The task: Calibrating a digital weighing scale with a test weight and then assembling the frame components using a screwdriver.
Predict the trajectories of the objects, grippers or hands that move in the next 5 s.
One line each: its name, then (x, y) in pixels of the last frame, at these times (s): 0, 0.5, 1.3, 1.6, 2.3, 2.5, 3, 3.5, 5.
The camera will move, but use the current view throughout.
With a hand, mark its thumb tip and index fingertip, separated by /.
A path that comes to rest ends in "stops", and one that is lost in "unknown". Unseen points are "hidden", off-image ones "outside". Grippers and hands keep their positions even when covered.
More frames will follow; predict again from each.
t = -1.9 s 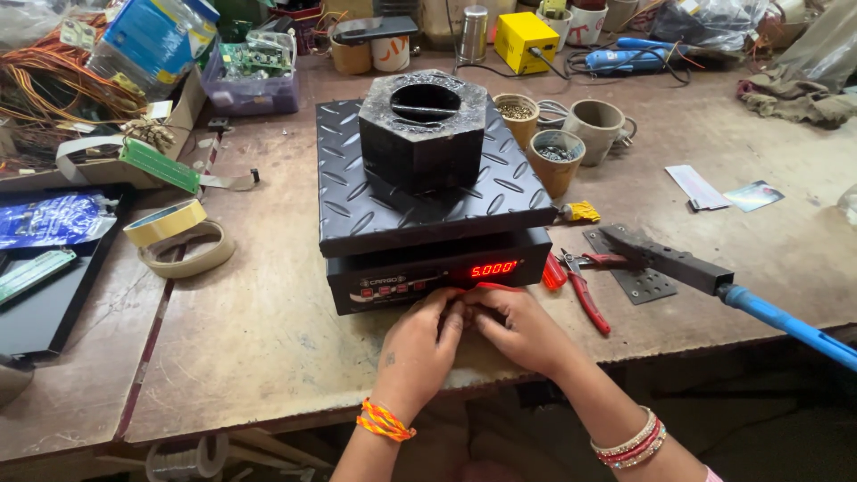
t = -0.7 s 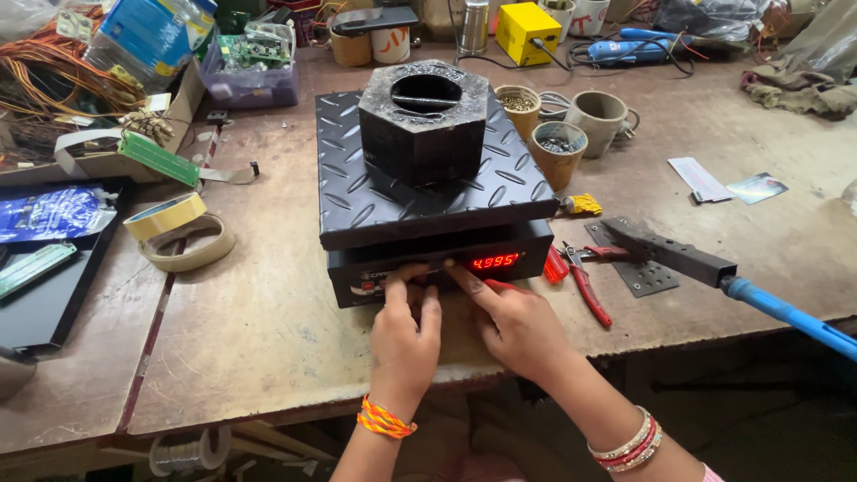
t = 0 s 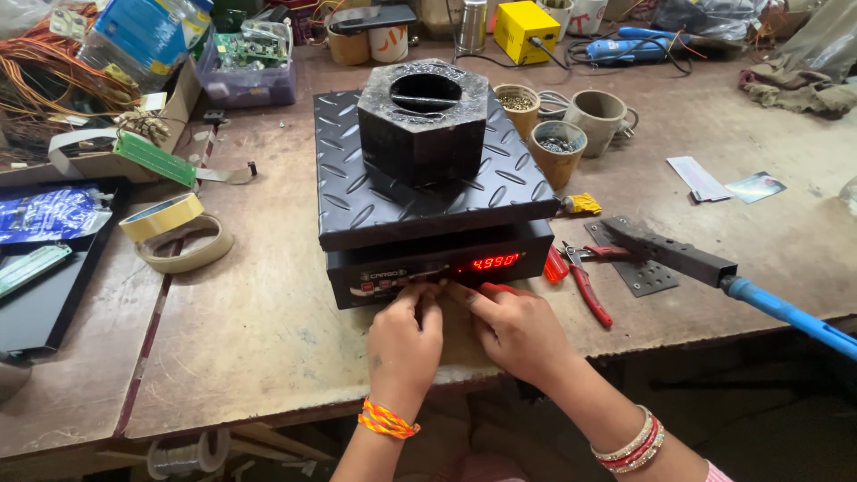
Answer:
left hand: (430, 296)/(434, 287) (434, 300)/(438, 298) (428, 295)/(431, 284) (429, 295)/(430, 285) (430, 302)/(431, 295) (428, 294)/(430, 302) (439, 293)/(435, 316) (439, 295)/(434, 315) (399, 285)/(314, 251)
right hand: (479, 321)/(451, 282) (476, 320)/(444, 267) (469, 329)/(457, 266) (461, 332)/(461, 272) (461, 332)/(451, 282) (461, 332)/(460, 311) (451, 353)/(471, 277) (443, 364)/(461, 294) (433, 355)/(429, 281)

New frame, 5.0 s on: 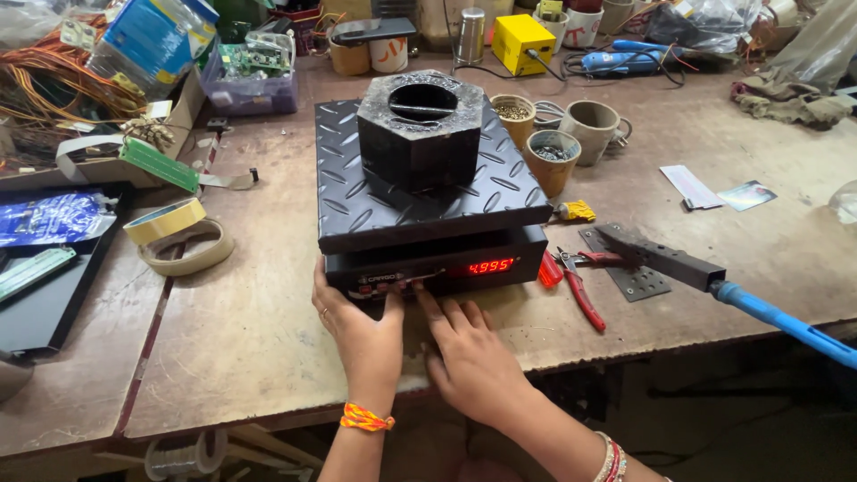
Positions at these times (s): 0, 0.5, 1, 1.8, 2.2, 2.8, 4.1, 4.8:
left hand: (400, 287)/(317, 253) (402, 284)/(322, 253) (403, 278)/(325, 255) (378, 292)/(326, 259) (370, 291)/(330, 257) (371, 291)/(332, 256) (358, 305)/(326, 257) (336, 306)/(286, 272)
right hand: (432, 355)/(428, 283) (434, 354)/(429, 281) (433, 349)/(428, 277) (433, 357)/(429, 326) (432, 355)/(426, 324) (431, 353)/(426, 323) (438, 351)/(447, 342) (431, 348)/(432, 340)

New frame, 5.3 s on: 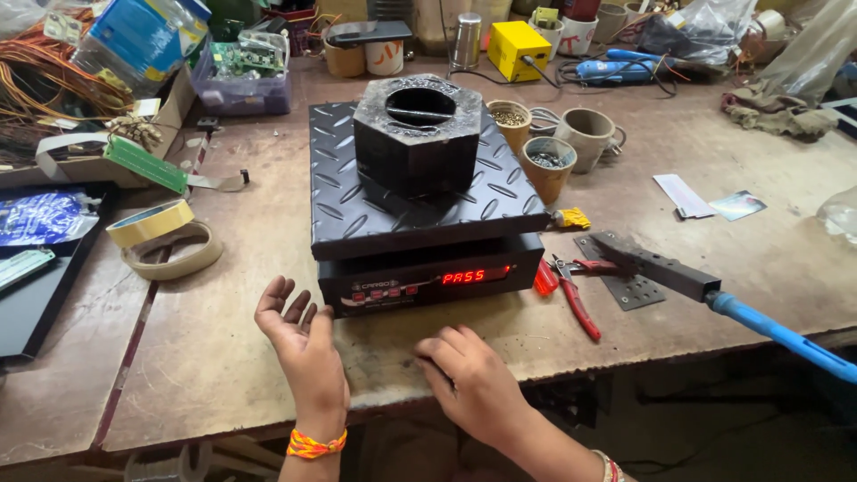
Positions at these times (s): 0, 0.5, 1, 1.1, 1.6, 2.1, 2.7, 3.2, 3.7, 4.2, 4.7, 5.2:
black hexagonal test weight: (416, 135) (416, 135) (416, 135) (416, 135) (416, 135) (416, 135) (416, 135) (416, 135) (416, 135) (416, 135) (416, 135) (400, 141)
left hand: (326, 310)/(282, 278) (326, 312)/(291, 282) (326, 310)/(296, 282) (326, 310)/(297, 281) (328, 310)/(298, 282) (340, 308)/(312, 282) (340, 310)/(306, 286) (342, 312)/(304, 286) (344, 311)/(304, 286) (343, 311)/(306, 286) (343, 311)/(306, 286) (338, 312)/(297, 287)
right hand: (424, 366)/(422, 354) (419, 370)/(421, 360) (426, 372)/(425, 355) (425, 371)/(428, 357) (420, 370)/(429, 363) (423, 367)/(424, 349) (424, 368)/(425, 330) (421, 367)/(419, 336) (421, 368)/(419, 335) (422, 370)/(418, 338) (421, 371)/(417, 338) (364, 148)/(417, 102)

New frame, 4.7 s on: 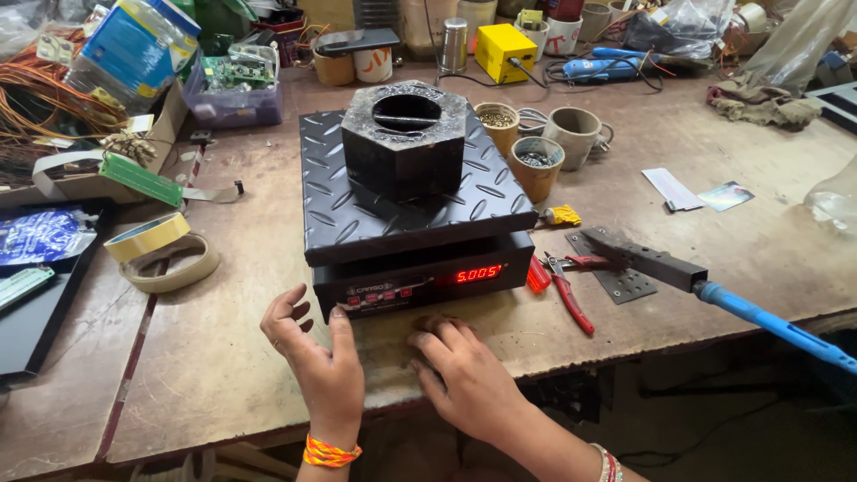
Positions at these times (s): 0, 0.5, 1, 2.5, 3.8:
black hexagonal test weight: (404, 141) (389, 145) (400, 150) (648, 189) (648, 189)
left hand: (340, 313)/(302, 290) (335, 314)/(293, 291) (327, 304)/(290, 282) (329, 307)/(306, 281) (431, 342)/(412, 318)
right hand: (419, 369)/(413, 338) (354, 153)/(405, 107) (361, 154)/(392, 122) (600, 85)/(577, 90) (505, 436)/(500, 408)

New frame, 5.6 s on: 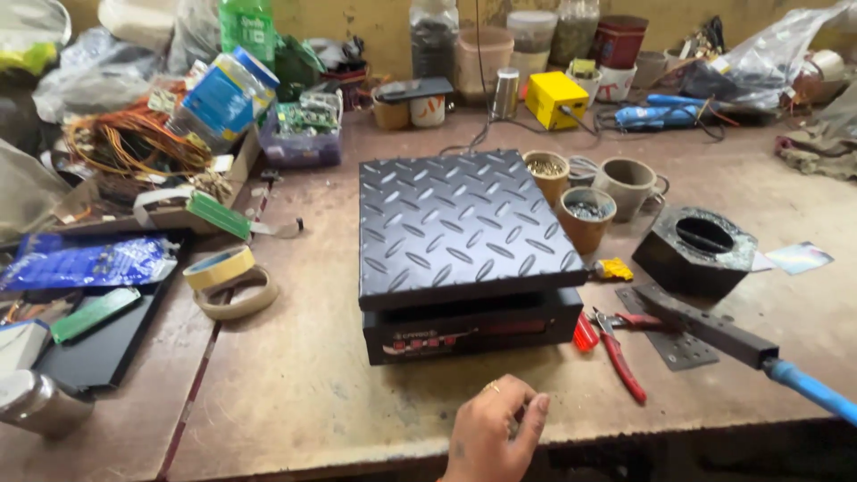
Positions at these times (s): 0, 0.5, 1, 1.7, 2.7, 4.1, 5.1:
grey power cable: (581, 170) (581, 170) (581, 170) hidden (476, 352) (496, 378) (451, 405)
left hand: (543, 398)/(532, 406) (541, 395)/(529, 404) (534, 393)/(521, 400) (548, 378)/(532, 382) (487, 359)/(485, 334) (512, 425)/(514, 341) (484, 383)/(486, 345)

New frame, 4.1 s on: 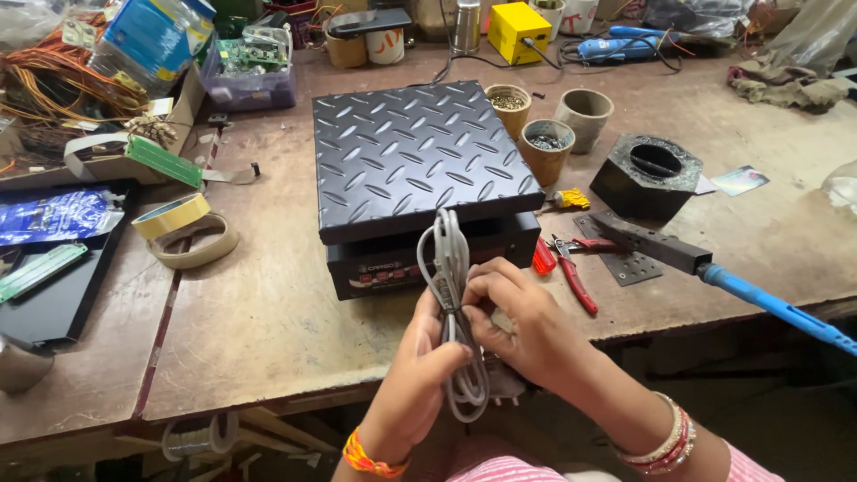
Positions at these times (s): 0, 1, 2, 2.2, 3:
grey power cable: (453, 311) (409, 340) (435, 316) (436, 321) (387, 361)
black twist tie: (451, 311) hidden hidden hidden (563, 157)
left hand: (466, 348)/(468, 274) (438, 312)/(441, 280) (419, 292)/(423, 260) (408, 292)/(422, 263) (397, 371)/(375, 335)
right hand: (470, 315)/(474, 298) (568, 310)/(555, 321) (573, 180)/(575, 160) (504, 330)/(482, 290) (598, 407)/(592, 389)

